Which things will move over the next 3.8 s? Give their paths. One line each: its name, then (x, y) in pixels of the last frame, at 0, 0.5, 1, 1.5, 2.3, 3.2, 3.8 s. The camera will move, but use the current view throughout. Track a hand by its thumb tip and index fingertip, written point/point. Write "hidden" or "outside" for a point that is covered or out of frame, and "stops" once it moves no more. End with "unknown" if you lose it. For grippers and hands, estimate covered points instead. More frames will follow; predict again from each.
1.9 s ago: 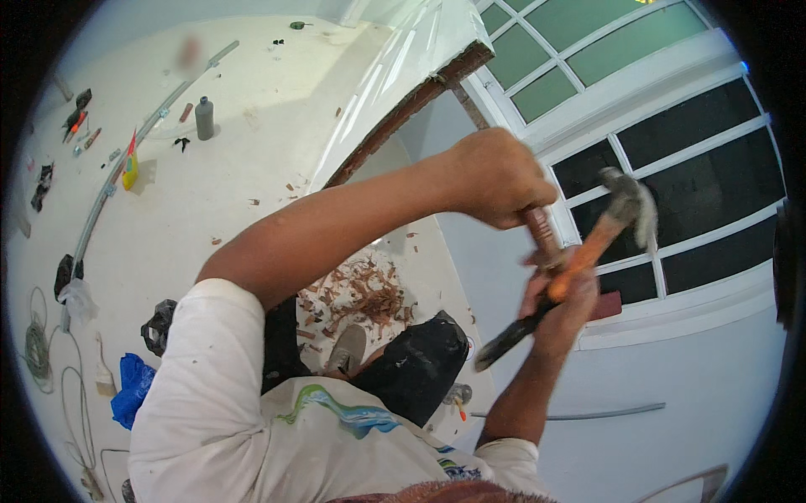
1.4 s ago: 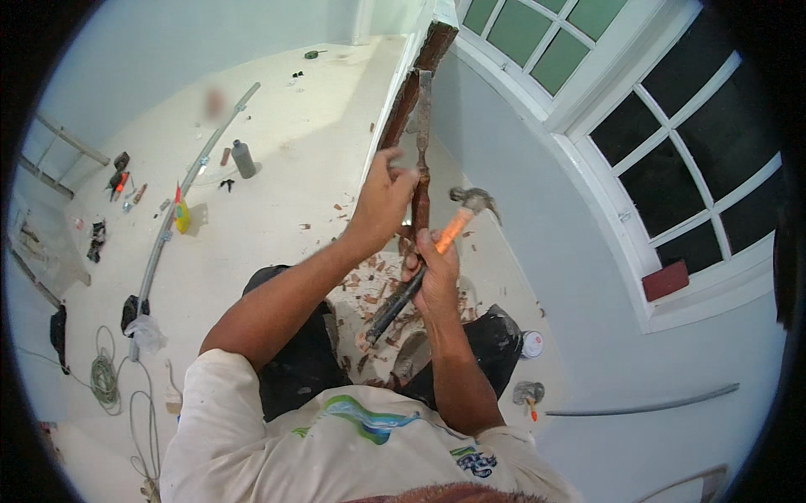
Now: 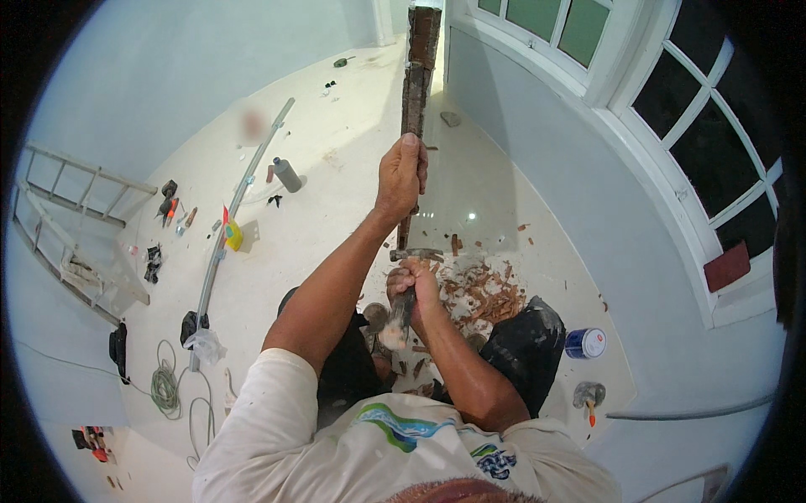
claw hammer with orange and black handle: (405, 289) (410, 280) (415, 273) (399, 275) (397, 285) (419, 268) (414, 270)
right hand: (406, 257)/(409, 267) (410, 246)/(416, 260) (409, 244)/(417, 262) (393, 252)/(401, 268) (392, 262)/(398, 268) (414, 248)/(426, 259) (400, 259)/(411, 266)

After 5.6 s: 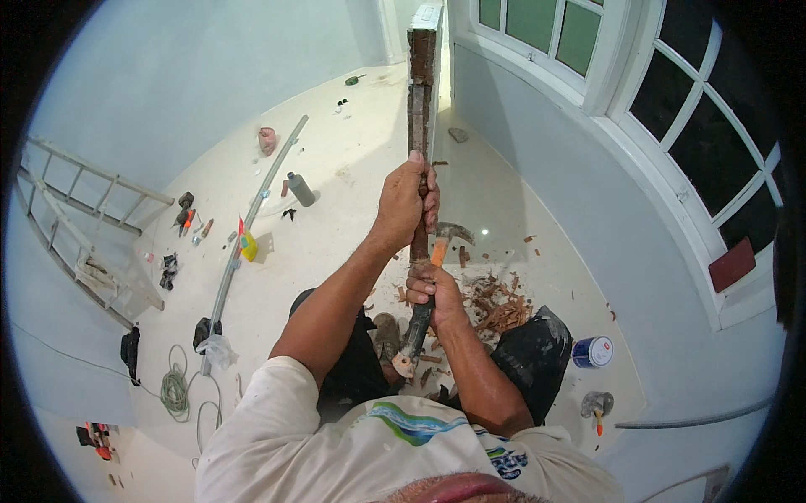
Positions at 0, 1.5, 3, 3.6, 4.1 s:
claw hammer with orange and black handle: (429, 279) (421, 296) (428, 268) (428, 291) (422, 294)
wood chisel with brown wooden handle: (418, 166) (421, 153) (419, 144) (416, 165) (426, 155)
left hand: (413, 156)/(425, 187) (422, 146)/(434, 176) (423, 141)/(432, 164) (415, 156)/(431, 187) (423, 149)/(435, 179)

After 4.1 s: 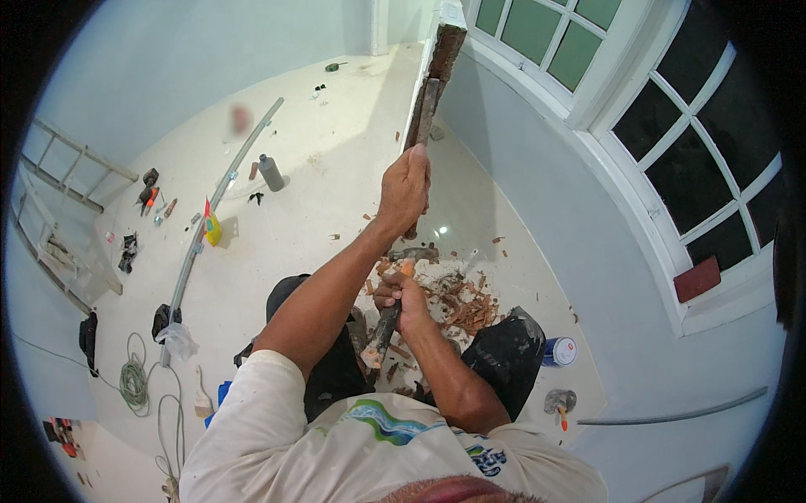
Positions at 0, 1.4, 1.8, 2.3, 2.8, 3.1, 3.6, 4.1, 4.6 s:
claw hammer with orange and black handle: (397, 292) (399, 271) (406, 273) (461, 284) (607, 280) (710, 278) (744, 229) (646, 69) hidden
wood chisel with brown wooden handle: (419, 153) (418, 143) (417, 141) (433, 184) (502, 189) (475, 44) (446, 20) outside outside
left hand: (418, 147)/(425, 178) (421, 137)/(422, 158) (420, 140)/(422, 163) (448, 161)/(453, 196) (532, 245)/(540, 231) (565, 5)/outside outside outside outside
right hand: (387, 275)/(396, 280) (387, 261)/(394, 260) (396, 265)/(403, 262) (461, 265)/(457, 279) (570, 261)/(580, 272) (734, 267)/(694, 226) (774, 245)/(751, 136) (659, 84)/(660, 26) unknown

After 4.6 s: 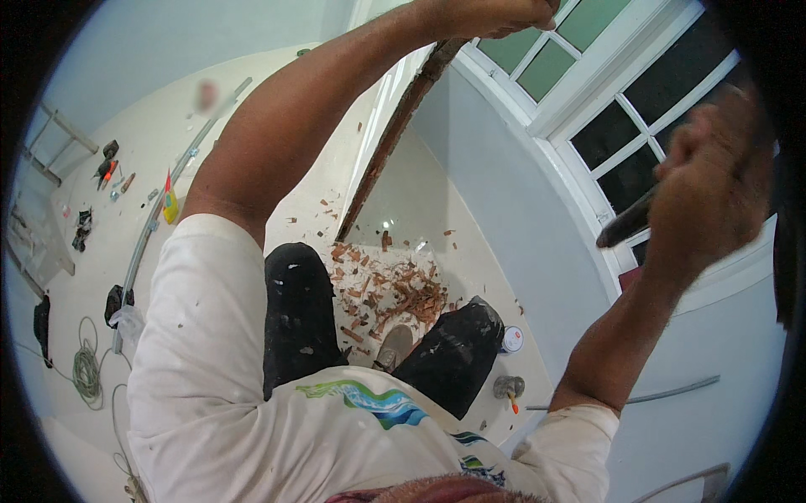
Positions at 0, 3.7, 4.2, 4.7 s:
claw hammer with orange and black handle: (705, 170) (604, 108) (661, 133) (634, 124)
left hand: (540, 20)/(526, 16) (541, 4)/(520, 9) (541, 5)/(523, 6) (534, 1)/(517, 0)
right hand: (666, 98)/(668, 75) (629, 67)/(629, 45) (656, 28)/(644, 12) unknown

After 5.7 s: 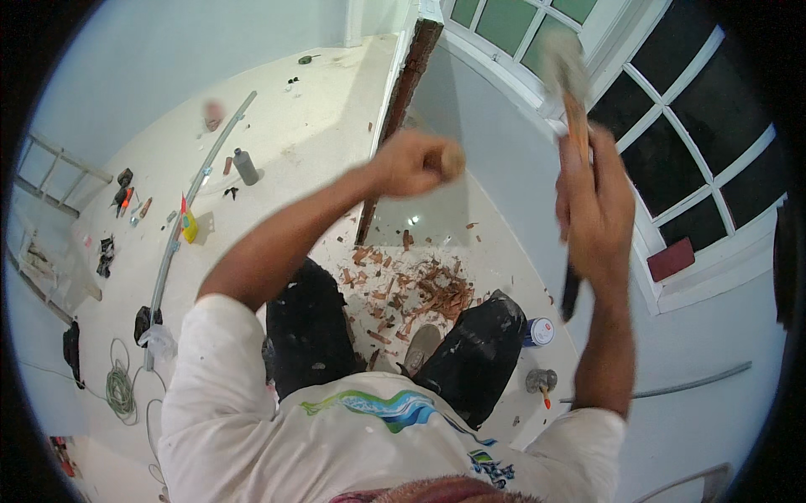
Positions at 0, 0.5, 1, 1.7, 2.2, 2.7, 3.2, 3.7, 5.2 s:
claw hammer with orange and black handle: (579, 163) (470, 277) (467, 288) (452, 296) (523, 259) (697, 129) (600, 89) (681, 167) hidden
wood chisel with brown wooden handle: (435, 157) (426, 159) (442, 157) (439, 147) (464, 9) (495, 8) hidden hidden hidden
left hand: (457, 172)/(452, 160) (453, 227)/(456, 210) (450, 230)/(459, 215) (454, 225)/(465, 208) (532, 16)/(480, 17) (546, 22)/(487, 6) outside/(478, 1) outside outside
right hand: (570, 151)/(564, 145) (458, 261)/(463, 271) (451, 274)/(457, 282) (434, 279)/(443, 284) (515, 251)/(509, 253) (714, 136)/(666, 97) (618, 55)/(617, 101) (623, 63)/(625, 43) unknown

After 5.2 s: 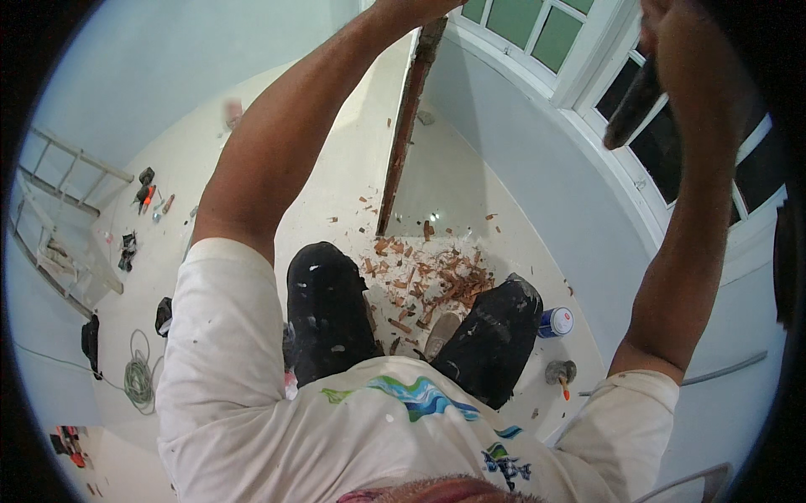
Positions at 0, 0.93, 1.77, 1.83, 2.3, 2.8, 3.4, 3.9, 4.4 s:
claw hammer with orange and black handle: hidden (612, 55) (659, 89) (674, 91) (668, 62) (655, 74) (636, 91) (541, 237) (479, 268)
wood chisel with brown wooden handle: hidden hidden hidden hidden hidden hidden (486, 69) (431, 133) (449, 160)
left hand: outside outside outside outside outside outside (527, 77)/(509, 73) (435, 200)/(442, 184) (442, 229)/(446, 217)

